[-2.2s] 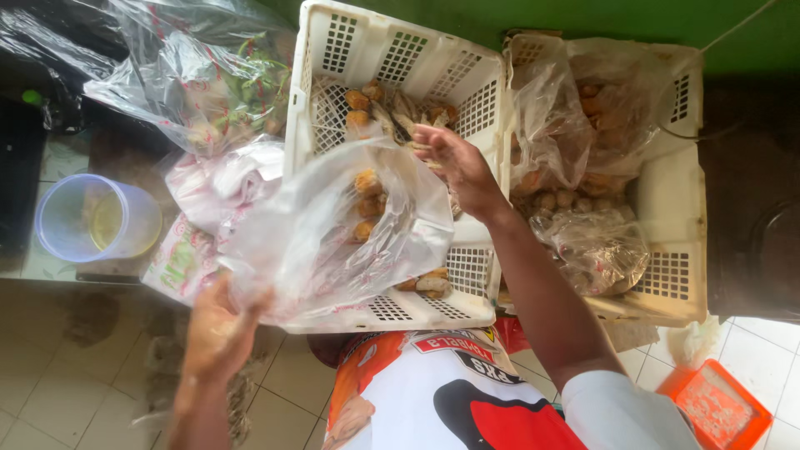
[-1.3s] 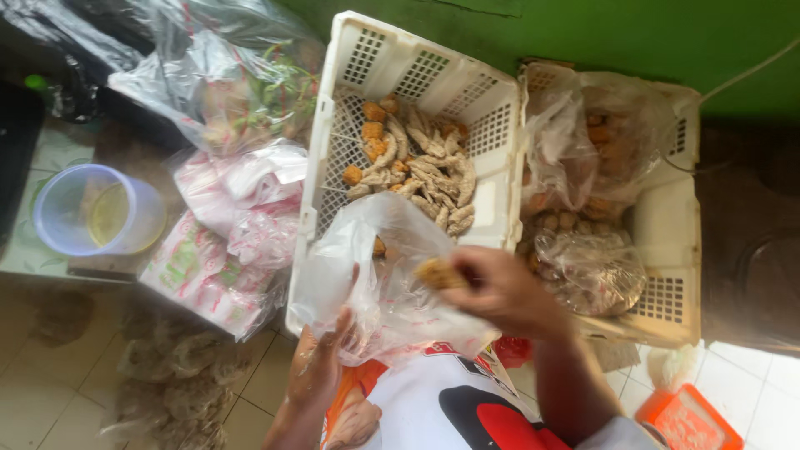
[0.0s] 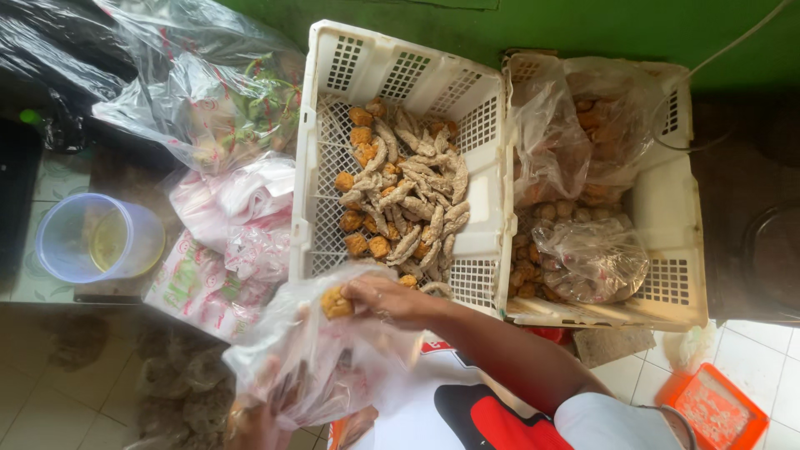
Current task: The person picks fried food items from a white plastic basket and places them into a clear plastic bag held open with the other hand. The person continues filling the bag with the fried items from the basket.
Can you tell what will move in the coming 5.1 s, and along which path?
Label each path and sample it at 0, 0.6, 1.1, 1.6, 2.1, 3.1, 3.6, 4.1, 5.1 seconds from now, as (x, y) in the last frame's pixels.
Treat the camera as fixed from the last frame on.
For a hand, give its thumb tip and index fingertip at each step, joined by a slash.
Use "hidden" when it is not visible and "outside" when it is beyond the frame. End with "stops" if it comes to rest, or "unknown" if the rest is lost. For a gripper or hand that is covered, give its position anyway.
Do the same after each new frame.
clear plastic bag: (322, 347) (309, 326) (332, 320) (295, 337) (333, 338) (337, 328) (322, 336) (356, 320) (339, 329)
golden fried nugget: (409, 281) (390, 291) (369, 302) hidden hidden hidden hidden hidden hidden
golden fried nugget: (382, 273) (382, 273) (382, 273) (382, 273) (345, 334) hidden hidden hidden hidden
golden fried nugget: (378, 246) (378, 246) (378, 246) (378, 246) (378, 246) (377, 331) hidden hidden hidden
golden fried nugget: (356, 244) (356, 244) (356, 244) (356, 244) (356, 244) hidden hidden (394, 308) hidden
left hand: (258, 371)/(276, 333) (253, 369)/(264, 340) (296, 364)/(307, 327) (233, 384)/(245, 347) (298, 395)/(311, 358) (302, 369)/(322, 340) (277, 363)/(297, 335) (342, 366)/(360, 330) (284, 360)/(299, 327)
right hand: (343, 286)/(331, 306) (402, 303)/(392, 276) (375, 316)/(368, 303) (416, 295)/(400, 279) (338, 352)/(330, 341) (377, 330)/(369, 312) (380, 261)/(373, 242) (391, 305)/(383, 308) (439, 235)/(444, 234)

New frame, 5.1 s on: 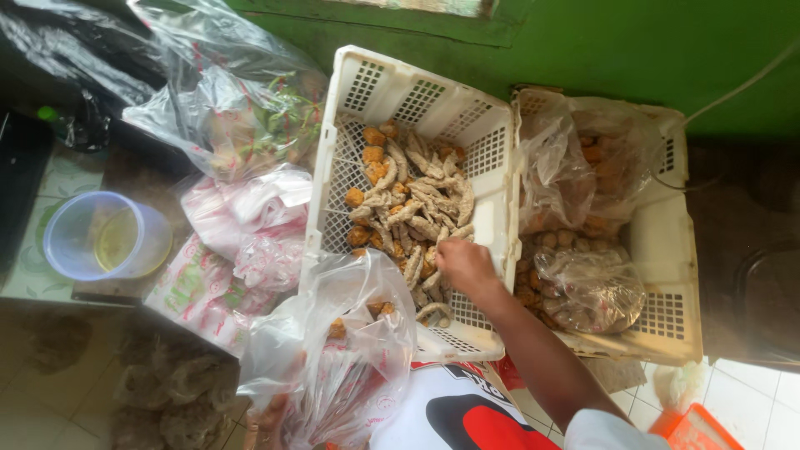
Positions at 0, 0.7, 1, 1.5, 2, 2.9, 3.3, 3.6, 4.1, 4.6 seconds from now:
clear plastic bag: (335, 344) (345, 345) (351, 337) (330, 350) (325, 336) (332, 339) (291, 336) (298, 341) (325, 346) (309, 333)
golden fried nugget: (432, 256) (440, 257) (349, 332) hidden hidden hidden hidden hidden hidden hidden
golden fried nugget: (426, 270) (426, 270) (426, 270) (433, 281) (337, 334) (340, 329) hidden hidden hidden hidden
golden fried nugget: hidden hidden hidden hidden hidden hidden (426, 265) (402, 270) (410, 256) hidden
left hand: (278, 373)/(294, 339) (296, 375)/(309, 341) (291, 377)/(304, 339) (261, 378)/(274, 345) (268, 372)/(281, 336) (282, 361)/(298, 331) (249, 349)/(268, 320) (223, 362)/(243, 330) (265, 366)/(284, 337) (255, 351)/(276, 324)
right hand: (438, 257)/(444, 257) (447, 257)/(446, 260) (378, 327)/(382, 327) (433, 292)/(438, 279) (371, 326)/(364, 304) (422, 267)/(424, 264) (369, 334)/(356, 321) (404, 276)/(404, 267) (398, 268)/(405, 259) (400, 242)/(395, 237)

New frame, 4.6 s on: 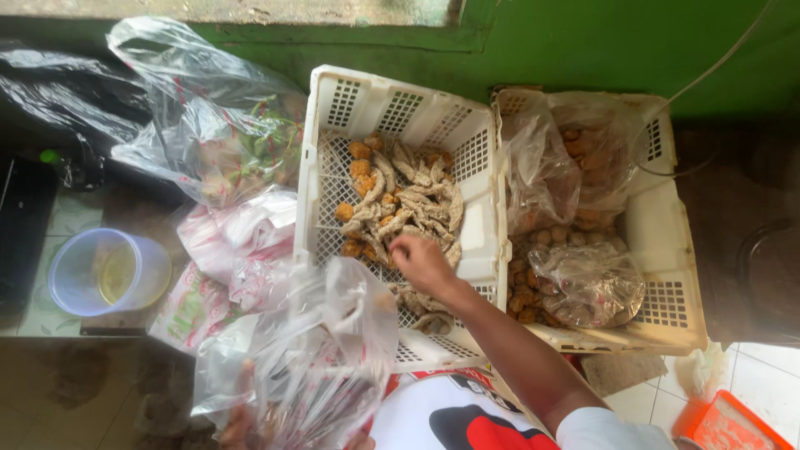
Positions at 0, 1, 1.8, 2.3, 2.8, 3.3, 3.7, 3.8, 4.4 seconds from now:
clear plastic bag: (306, 350) (338, 337) (404, 313) (399, 317) (398, 321) (403, 317) (414, 312) (406, 316) (395, 319)
golden fried nugget: hidden hidden hidden (352, 262) (352, 262) (387, 261) (415, 261) (414, 319) hidden
left hand: (252, 373)/(273, 344) (267, 375)/(284, 349) (410, 345)/(436, 304) (419, 347)/(397, 305) (408, 354)/(364, 286) (411, 351)/(368, 279) stops
right hand: (392, 252)/(387, 247) (381, 324)/(391, 297) (465, 343)/(460, 325) (367, 247)/(359, 242) (374, 253)/(366, 242) (388, 261)/(385, 254) (429, 259)/(427, 251) (432, 313)/(426, 305) (365, 252)/(352, 238)

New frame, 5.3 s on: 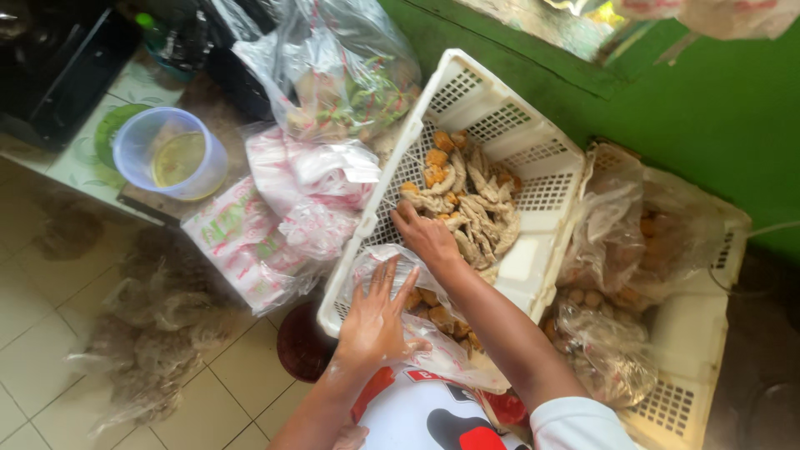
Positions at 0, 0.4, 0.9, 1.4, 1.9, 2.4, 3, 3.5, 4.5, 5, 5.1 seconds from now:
clear plastic bag: (425, 312) (436, 316) (432, 318) (427, 317) (415, 315) (417, 313) (426, 319) (432, 318) (419, 318) (406, 316) (401, 318)
golden fried nugget: hidden hidden hidden hidden (434, 224) (438, 226) (429, 327) hidden hidden hidden hidden
left hand: (425, 351)/(414, 263) (428, 354)/(418, 265) (426, 357)/(418, 271) (422, 353)/(415, 270) (424, 354)/(430, 288) (423, 350)/(425, 300) (427, 345)/(420, 292) (425, 341)/(415, 289) (424, 341)/(416, 289) (408, 343)/(405, 292) (404, 342)/(402, 291)
right hand: (412, 228)/(395, 212) (432, 238)/(437, 223) (436, 243)/(435, 241) (431, 226)/(441, 215) (428, 227)/(439, 214) (434, 228)/(444, 226) (448, 319)/(445, 307) (458, 221)/(457, 222) (438, 225)/(446, 224) (418, 230)/(444, 206) (415, 232)/(442, 209)

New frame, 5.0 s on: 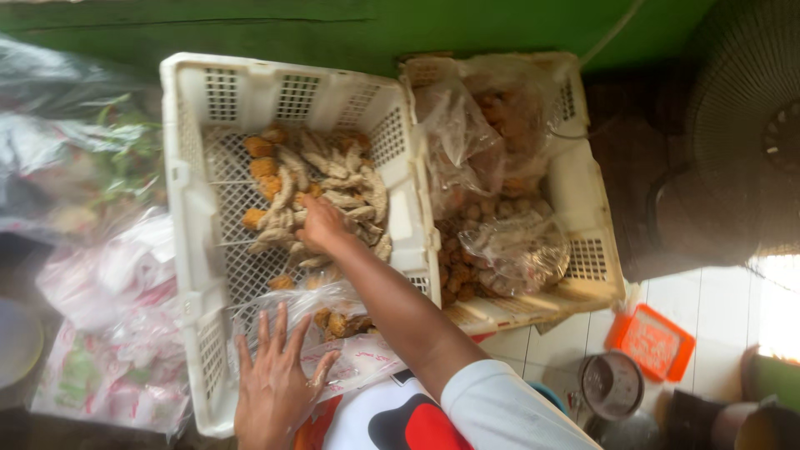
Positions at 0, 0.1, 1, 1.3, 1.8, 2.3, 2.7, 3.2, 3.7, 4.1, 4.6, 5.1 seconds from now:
clear plastic bag: (319, 331) (316, 335) (337, 323) (332, 329) (344, 326) (364, 318) (360, 318) (366, 311) (361, 319) (357, 318) (369, 311) (341, 325)
golden fried nugget: (254, 219) (254, 219) (254, 219) (250, 215) (327, 331) hidden hidden hidden hidden hidden hidden hidden
golden fried nugget: (282, 283) (282, 283) (282, 283) (282, 283) (282, 283) (279, 285) (307, 257) hidden hidden hidden hidden hidden
left hand: (334, 355)/(306, 309) (331, 355)/(303, 310) (331, 330)/(280, 287) (324, 329)/(273, 287) (333, 340)/(261, 283) (319, 336)/(315, 334) (302, 323)/(297, 319) (319, 333)/(307, 329) (322, 339)/(310, 335) (316, 321)/(303, 321) (307, 307)/(290, 297) (355, 331)/(344, 319)
right hand: (298, 234)/(309, 195) (295, 238)/(309, 199) (305, 215)/(298, 210) (258, 229)/(262, 207) (342, 335)/(330, 320) (294, 278)/(277, 271) (306, 268)/(314, 252) (355, 254)/(352, 252) (331, 208)/(324, 198) (341, 232)/(336, 218) (357, 245)/(351, 241) (366, 232)/(363, 229)

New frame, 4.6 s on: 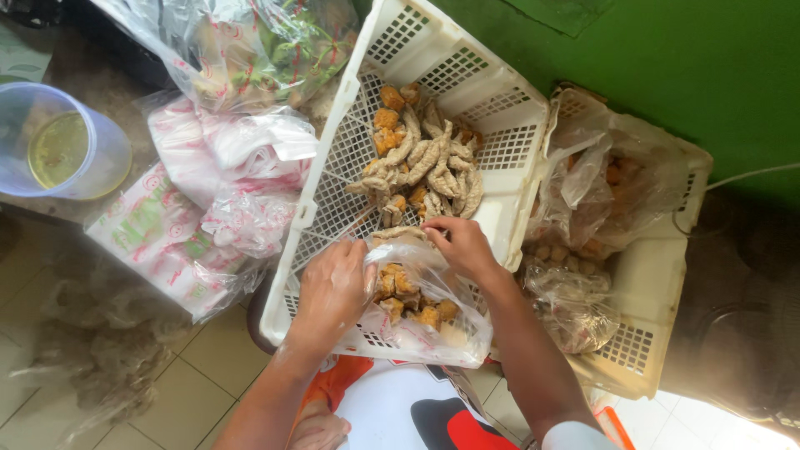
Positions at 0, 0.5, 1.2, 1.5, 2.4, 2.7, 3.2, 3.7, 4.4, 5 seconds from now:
clear plastic bag: (419, 297) (395, 298) (393, 293) (385, 270) (390, 280) (393, 274) (409, 283) (389, 283) (395, 278) (397, 280)
golden fried nugget: hidden hidden (451, 219) (416, 307) hidden hidden hidden hidden hidden hidden
golden fried nugget: hidden hidden hidden hidden (419, 204) (423, 294) hidden hidden hidden hidden
left hand: (376, 267)/(365, 250) (405, 311)/(400, 294) (400, 306)/(392, 285) (405, 273)/(426, 232) (394, 318)/(390, 311) (397, 266)/(419, 231) (372, 279)/(390, 214) (415, 368)/(417, 333) (410, 368)/(418, 342) (417, 370)/(421, 345)
right hand: (427, 232)/(422, 226) (433, 224)/(429, 220) (461, 231)/(467, 226) (431, 325)/(430, 306) (419, 201)/(422, 192) (422, 294)/(427, 282) (432, 210)/(421, 200) (440, 233)/(436, 218) (437, 218)/(435, 199) (461, 173)/(463, 167)

